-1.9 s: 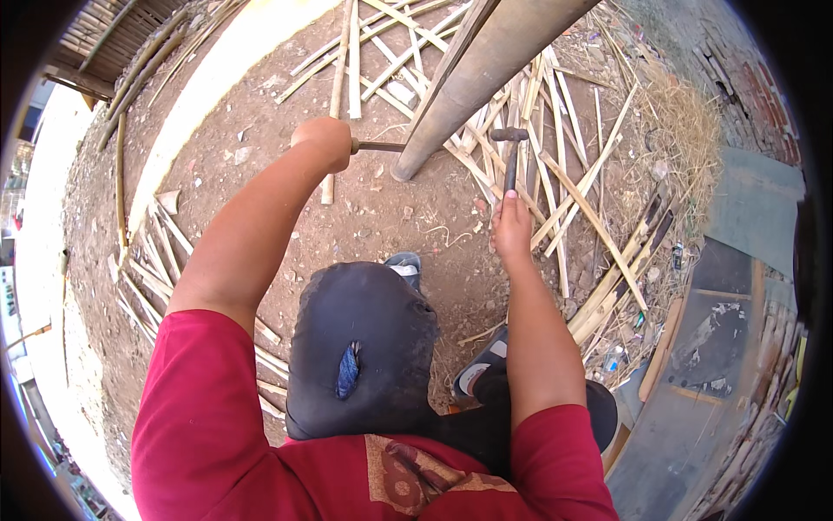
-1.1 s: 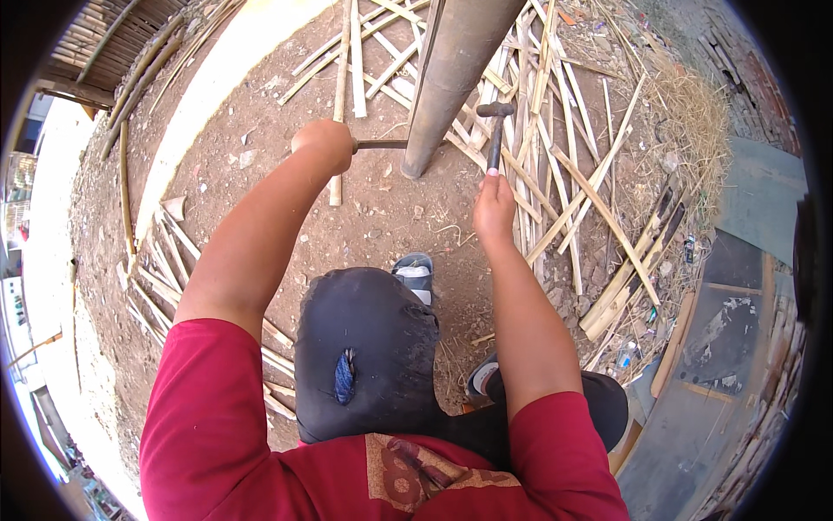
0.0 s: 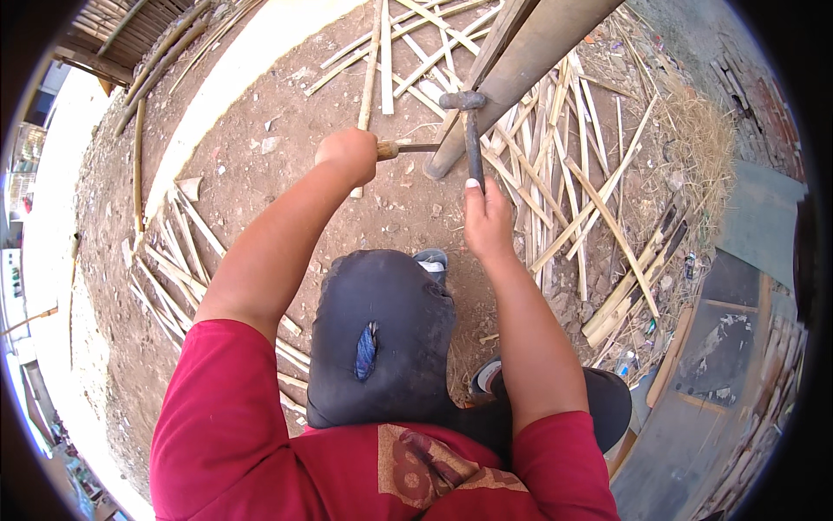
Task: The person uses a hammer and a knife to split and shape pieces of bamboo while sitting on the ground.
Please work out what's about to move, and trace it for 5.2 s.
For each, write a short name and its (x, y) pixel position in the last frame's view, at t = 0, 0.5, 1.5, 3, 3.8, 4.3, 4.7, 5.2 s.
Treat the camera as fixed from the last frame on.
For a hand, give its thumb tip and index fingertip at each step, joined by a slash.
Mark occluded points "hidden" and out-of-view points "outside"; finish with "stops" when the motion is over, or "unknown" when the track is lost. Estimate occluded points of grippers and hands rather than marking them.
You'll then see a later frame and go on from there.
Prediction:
metal hammer with dark handle: (471, 134) (443, 166) (437, 162) (513, 178) (501, 149) (519, 137) (512, 140) (489, 165)
thick split bamboo pole: (512, 64) (512, 61) (503, 58) (459, 68) (505, 67) (510, 58) (511, 51) (482, 54)
right hand: (465, 186)/(465, 199) (449, 204)/(454, 213) (441, 200)/(448, 209) (519, 214)/(522, 223) (503, 177)/(501, 191) (514, 169)/(506, 182) (504, 172)/(499, 185) (493, 193)/(497, 205)

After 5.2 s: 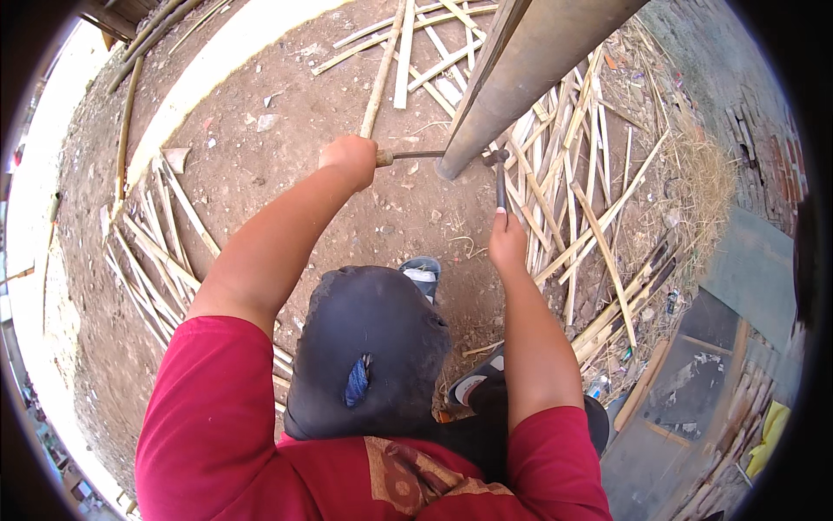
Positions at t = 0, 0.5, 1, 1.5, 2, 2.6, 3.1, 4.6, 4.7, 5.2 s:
metal hammer with dark handle: (500, 180) (537, 150) (566, 177) (538, 175) (522, 168) (536, 159) (545, 160) (550, 154) (503, 184) (526, 168)
knife with wooden handle: (398, 155) (400, 151) (414, 149) (411, 148) (417, 141) (414, 143) (419, 143) stops
thick split bamboo pole: (518, 65) (506, 76) (535, 93) (504, 82) (509, 89) (501, 91) (509, 96) stops
left hand: (359, 166)/(363, 160) (365, 164)/(366, 156) (391, 158)/(383, 146) (389, 154)/(379, 146) (391, 142)/(384, 138) (380, 142)/(382, 142) (387, 141)/(387, 141) (382, 145)/(385, 142) (389, 145)/(393, 143) (389, 145)/(389, 143)
right hand: (500, 210)/(500, 221) (527, 187)/(516, 201) (561, 207)/(543, 221) (532, 209)/(521, 219) (509, 207)/(505, 217) (531, 189)/(517, 205) (523, 193)/(513, 206) (536, 185)/(523, 198) (510, 200)/(504, 214) (523, 193)/(517, 211)

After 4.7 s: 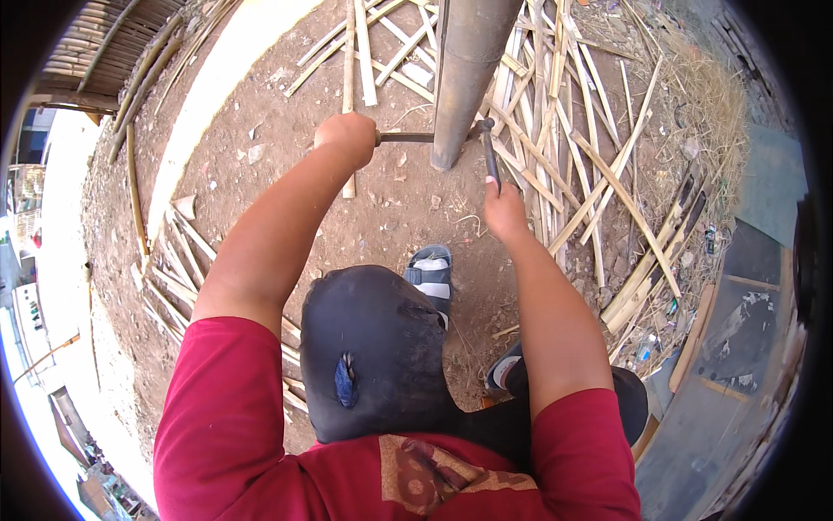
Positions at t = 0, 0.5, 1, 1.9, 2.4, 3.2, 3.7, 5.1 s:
metal hammer with dark handle: (488, 150) (508, 126) (523, 127) (506, 128) (509, 132) (525, 147) (558, 211) (487, 134)
knife with wooden handle: (394, 137) (392, 137) (389, 138) (392, 138) (395, 141) (401, 143) (435, 139) (445, 126)
thick split bamboo pole: (465, 61) (461, 64) (451, 70) (461, 69) (463, 71) (479, 65) (572, 51) (576, 54)
left hand: (358, 146)/(363, 142) (359, 145)/(361, 143) (357, 147)/(361, 145) (357, 147)/(366, 145) (362, 147)/(367, 146) (362, 156)/(370, 152) (408, 157)/(406, 143) (423, 127)/(406, 123)
right hand: (499, 165)/(499, 181) (511, 154)/(513, 174) (518, 162)/(510, 176) (512, 157)/(506, 180) (511, 161)/(509, 180) (515, 175)/(513, 197) (588, 235)/(600, 262) (501, 168)/(496, 187)

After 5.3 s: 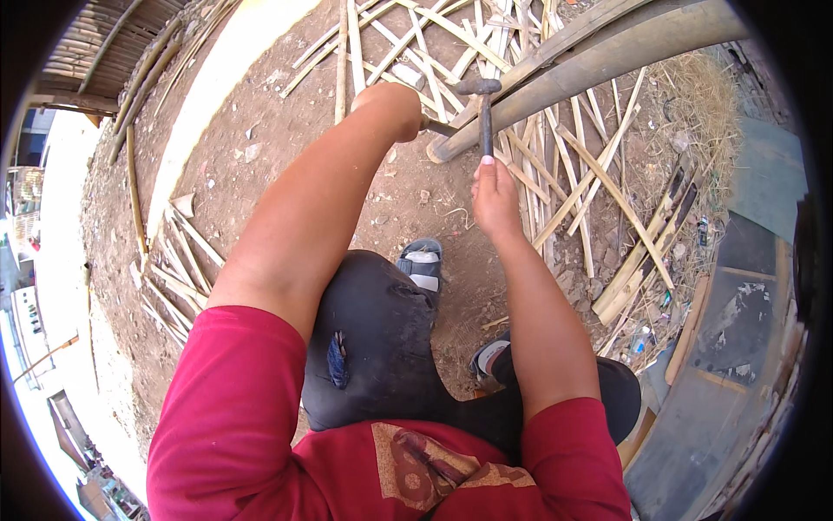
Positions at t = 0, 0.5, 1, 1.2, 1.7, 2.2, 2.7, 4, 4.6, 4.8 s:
metal hammer with dark handle: (485, 117) (480, 142) (501, 106) (472, 141) (494, 115) (463, 141) (491, 114) (463, 144) (458, 136) (462, 131)
knife with wooden handle: (433, 125) (432, 123) (429, 125) (425, 126) (422, 127) (418, 128) (419, 129) (413, 131) (414, 132) (407, 138)
thick split bamboo pole: (571, 57) (566, 58) (546, 59) (545, 58) (540, 58) (540, 50) (536, 56) (511, 65) (508, 70) (505, 72)
left hand: (411, 129)/(395, 125) (406, 123)/(399, 118) (403, 125)/(394, 122) (397, 129)/(391, 124) (392, 130)/(387, 126) (402, 132)/(383, 129) (401, 131)/(383, 130) (390, 135)/(382, 133) (378, 140)/(388, 140) (374, 149)/(380, 148)
right hand: (476, 161)/(471, 179) (485, 174)/(475, 196) (489, 154)/(476, 177) (478, 174)/(469, 195) (487, 163)/(474, 182) (470, 175)/(464, 195) (484, 165)/(473, 185) (468, 178)/(465, 191) (466, 171)/(463, 190) (467, 169)/(465, 187)

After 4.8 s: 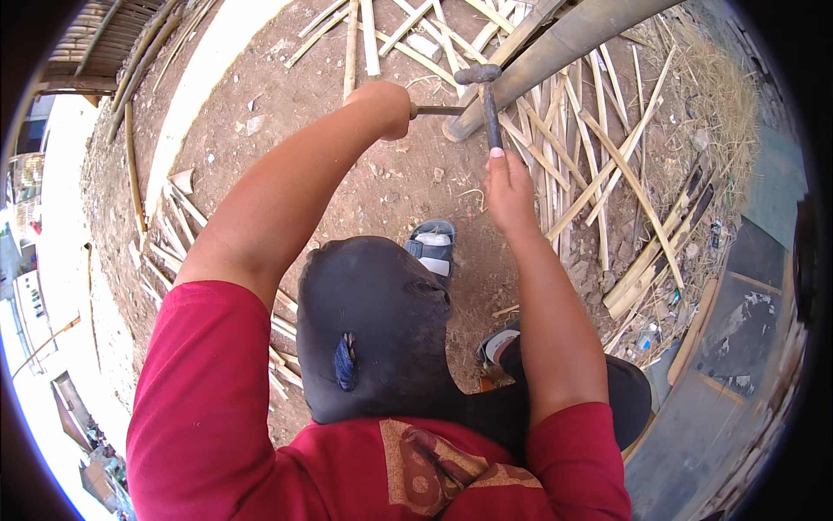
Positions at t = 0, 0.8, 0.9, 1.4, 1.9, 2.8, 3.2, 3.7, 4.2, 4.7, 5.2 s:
metal hammer with dark handle: (489, 108) (472, 108) (465, 133) (469, 116) (494, 93) (479, 106) (484, 79) (466, 132) (484, 107) (457, 138) (563, 121)
knife with wooden handle: (427, 111) (407, 125) (411, 125) (411, 117) (419, 110) (419, 114) (418, 115) (422, 119) (417, 119) (421, 120) (406, 126)
thick split bamboo pole: (539, 49) (552, 25) (541, 18) (482, 26) (514, 21) (500, 35) (515, 26) (535, 26) (517, 30) (542, 24) (494, 47)
left hand: (390, 122)/(397, 120) (374, 144)/(377, 140) (375, 144)/(378, 141) (375, 136)/(378, 135) (384, 125)/(398, 123) (382, 131)/(399, 127) (380, 134)/(397, 129) (385, 136)/(397, 133) (386, 136)/(393, 134) (386, 141)/(394, 138) (375, 147)/(375, 145)
right hand: (493, 149)/(489, 168) (474, 157)/(477, 171) (473, 168)/(477, 180) (479, 153)/(486, 169) (487, 147)/(487, 165) (483, 152)/(485, 169) (478, 137)/(484, 155) (476, 162)/(482, 177) (486, 155)/(489, 169) (473, 167)/(477, 179) (555, 159)/(551, 173)

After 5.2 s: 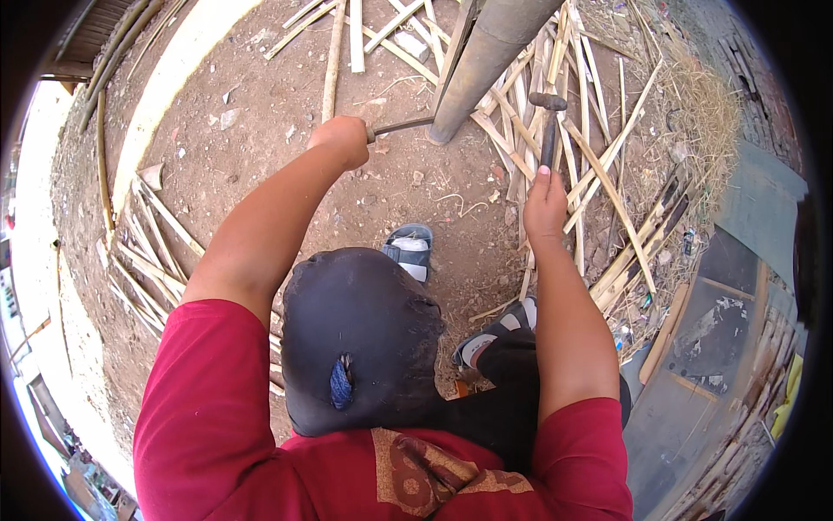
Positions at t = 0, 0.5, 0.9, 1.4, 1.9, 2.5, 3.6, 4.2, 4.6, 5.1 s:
metal hammer with dark handle: (549, 132) (506, 139) (499, 138) (495, 137) (492, 142) (498, 129) (492, 135) (496, 132) (488, 134) (514, 133)
thick split bamboo pole: (485, 52) (532, 56) (512, 51) outside outside outside outside (441, 2) (435, 5) (433, 10)
right hand: (539, 169)/(533, 181) (499, 165)/(499, 179) (499, 166)/(499, 181) (496, 169)/(498, 179) (499, 166)/(500, 178) (499, 161)/(501, 173) (498, 160)/(501, 171) (497, 164)/(499, 174) (498, 154)/(499, 168) (506, 164)/(504, 177)

